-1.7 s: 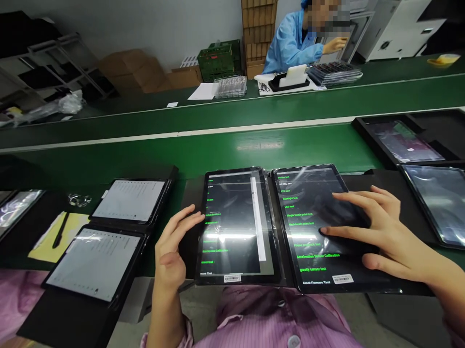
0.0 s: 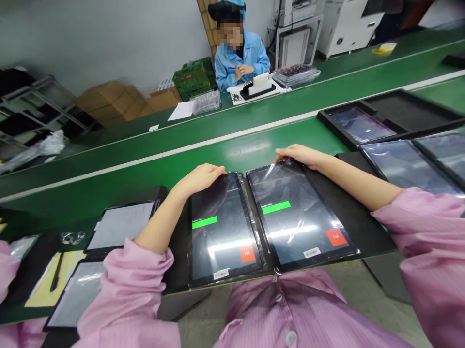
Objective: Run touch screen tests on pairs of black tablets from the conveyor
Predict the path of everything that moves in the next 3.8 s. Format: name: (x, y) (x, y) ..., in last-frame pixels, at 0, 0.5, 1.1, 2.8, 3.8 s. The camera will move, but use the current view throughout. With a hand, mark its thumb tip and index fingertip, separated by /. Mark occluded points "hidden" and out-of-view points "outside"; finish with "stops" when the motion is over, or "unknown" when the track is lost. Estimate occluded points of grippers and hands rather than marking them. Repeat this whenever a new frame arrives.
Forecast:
black tray with two tablets: (256, 218) (255, 224) (254, 225) (245, 209) (261, 232)
left hand: (224, 167)/(222, 178) (231, 172)/(224, 182) (231, 175)/(231, 175) (225, 184)/(224, 174) (241, 193)/(243, 201)
right hand: (270, 151)/(274, 164) (274, 164)/(275, 168) (283, 164)/(275, 166) (281, 160)/(278, 158) (315, 193)/(318, 186)

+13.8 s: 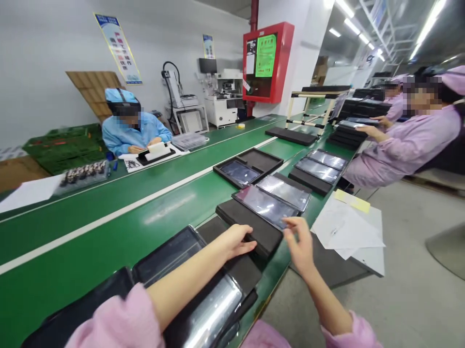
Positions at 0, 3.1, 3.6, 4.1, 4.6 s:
left hand: (251, 237)/(250, 235) outside outside outside outside
right hand: (283, 227)/(282, 219) (208, 233)/(206, 233) (215, 258)/(206, 246) (223, 245)/(214, 228) (222, 243)/(212, 231)

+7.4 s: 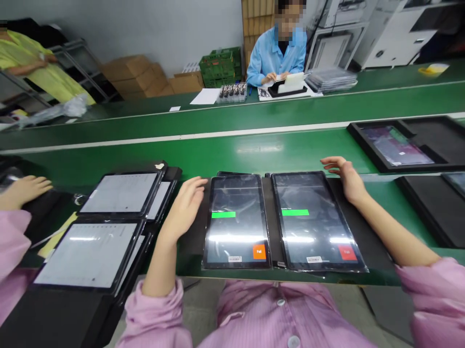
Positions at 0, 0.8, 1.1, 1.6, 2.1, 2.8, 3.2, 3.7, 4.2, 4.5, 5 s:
black tray with two tablets: (270, 222) (270, 222) (270, 222) (268, 218) (271, 215) (262, 208) (273, 221) stops
left hand: (204, 192)/(212, 184) (258, 198)/(260, 175) (243, 177)/(242, 179) (257, 171)/(249, 174) (256, 176)/(249, 170) (253, 184)/(247, 169) (247, 175)/(250, 172) (259, 192)/(257, 191) (257, 188)/(259, 188) (249, 183)/(257, 178) (231, 227)/(236, 202)
right hand: (347, 163)/(320, 166) (329, 166)/(306, 170) (339, 160)/(310, 173) (321, 157)/(302, 163) (309, 166)/(308, 172) unknown

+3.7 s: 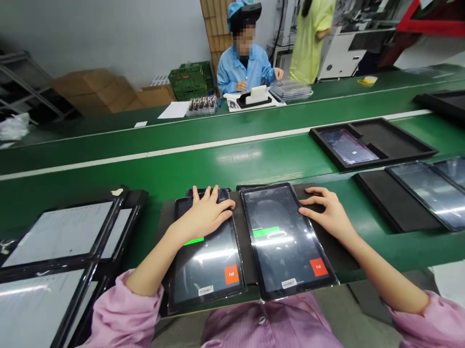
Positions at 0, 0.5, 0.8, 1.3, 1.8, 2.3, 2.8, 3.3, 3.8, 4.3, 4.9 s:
left hand: (230, 210)/(230, 208) (228, 206)/(232, 205) (219, 203)/(229, 195) (199, 258)/(205, 226) (197, 280)/(192, 229) (166, 268)/(175, 227) (180, 216)/(181, 205) (188, 198)/(187, 196) (193, 186)/(193, 194) (195, 195)/(192, 200) (192, 200)/(194, 196)
right hand: (297, 207)/(299, 205) (300, 208)/(299, 202) (300, 205)/(300, 199) (314, 239)/(292, 226) (325, 231)/(304, 210) (322, 227)/(304, 208) (318, 223)/(303, 206) (311, 219)/(296, 204) (302, 195)/(292, 194) (305, 206)/(296, 201) (310, 208)/(302, 202)

